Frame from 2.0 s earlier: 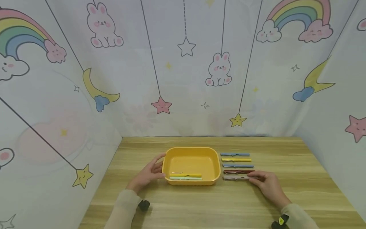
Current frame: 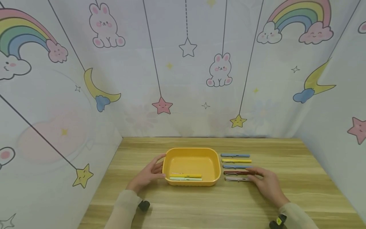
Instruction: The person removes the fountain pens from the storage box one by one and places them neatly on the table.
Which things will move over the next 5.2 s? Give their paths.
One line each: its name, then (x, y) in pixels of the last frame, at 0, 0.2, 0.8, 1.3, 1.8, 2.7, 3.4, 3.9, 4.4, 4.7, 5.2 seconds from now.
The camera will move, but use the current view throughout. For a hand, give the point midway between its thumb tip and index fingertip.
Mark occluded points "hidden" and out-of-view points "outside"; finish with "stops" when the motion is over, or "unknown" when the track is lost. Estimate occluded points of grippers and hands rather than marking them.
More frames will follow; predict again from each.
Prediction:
yellow fountain pen: (186, 176) (186, 176) (186, 176) (186, 176) (186, 176) (186, 175) (186, 174) (187, 173) (188, 169) (189, 163) (191, 157)
right hand: (242, 171) (237, 167) (214, 158) (196, 159) (187, 162) (188, 173) (189, 172) (189, 172) (189, 167) (191, 163) (193, 157)

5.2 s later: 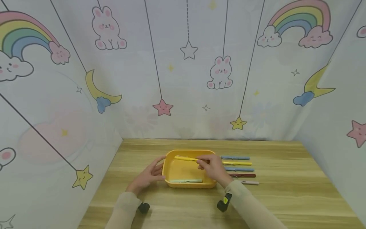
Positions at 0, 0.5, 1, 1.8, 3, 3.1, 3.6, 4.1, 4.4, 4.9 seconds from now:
yellow fountain pen: (191, 159) (193, 159) (194, 159) (200, 161) (224, 171) (227, 172) (236, 175) (243, 183) (243, 186) (243, 189)
right hand: (193, 159) (195, 159) (196, 158) (203, 160) (226, 170) (229, 171) (237, 175) (245, 182) (244, 185) (244, 188)

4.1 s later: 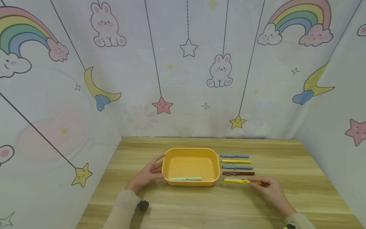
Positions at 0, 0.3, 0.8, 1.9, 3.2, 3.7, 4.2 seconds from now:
right hand: (244, 180) (243, 183) (243, 186) (243, 186) (222, 165) (204, 159) (191, 161)

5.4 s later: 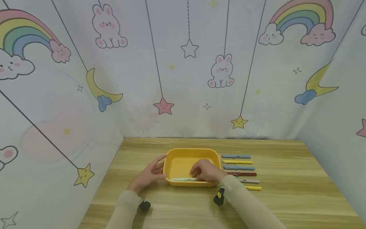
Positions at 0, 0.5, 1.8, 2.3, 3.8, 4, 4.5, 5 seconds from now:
mint green fountain pen: (186, 179) (187, 178) (188, 169) (189, 164) (197, 163) (200, 164) (206, 163) (214, 166)
right hand: (190, 176) (190, 175) (191, 166) (192, 163) (201, 162) (204, 163) (211, 162) (219, 164)

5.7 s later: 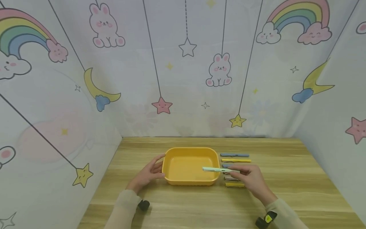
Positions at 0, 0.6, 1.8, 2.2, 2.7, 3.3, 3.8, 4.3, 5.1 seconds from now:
mint green fountain pen: (221, 170) (231, 181) (247, 195) (245, 195) (244, 191) (243, 191) (252, 194) stops
right hand: (225, 168) (237, 179) (250, 193) (249, 194) (247, 193) (247, 192) (247, 188) (226, 173) (189, 167)

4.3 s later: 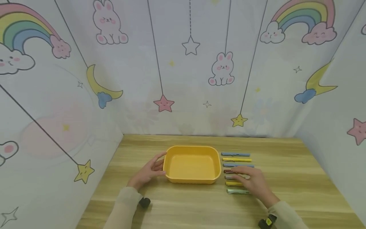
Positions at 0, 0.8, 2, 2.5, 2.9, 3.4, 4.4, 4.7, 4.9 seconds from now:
blue fountain pen: hidden hidden (188, 177) (191, 176) (192, 175) (190, 172) (189, 155) (193, 152) (197, 153)
right hand: (227, 172) (190, 166) (188, 175) (192, 174) (193, 172) (191, 170) (190, 156) (195, 154) (199, 154)

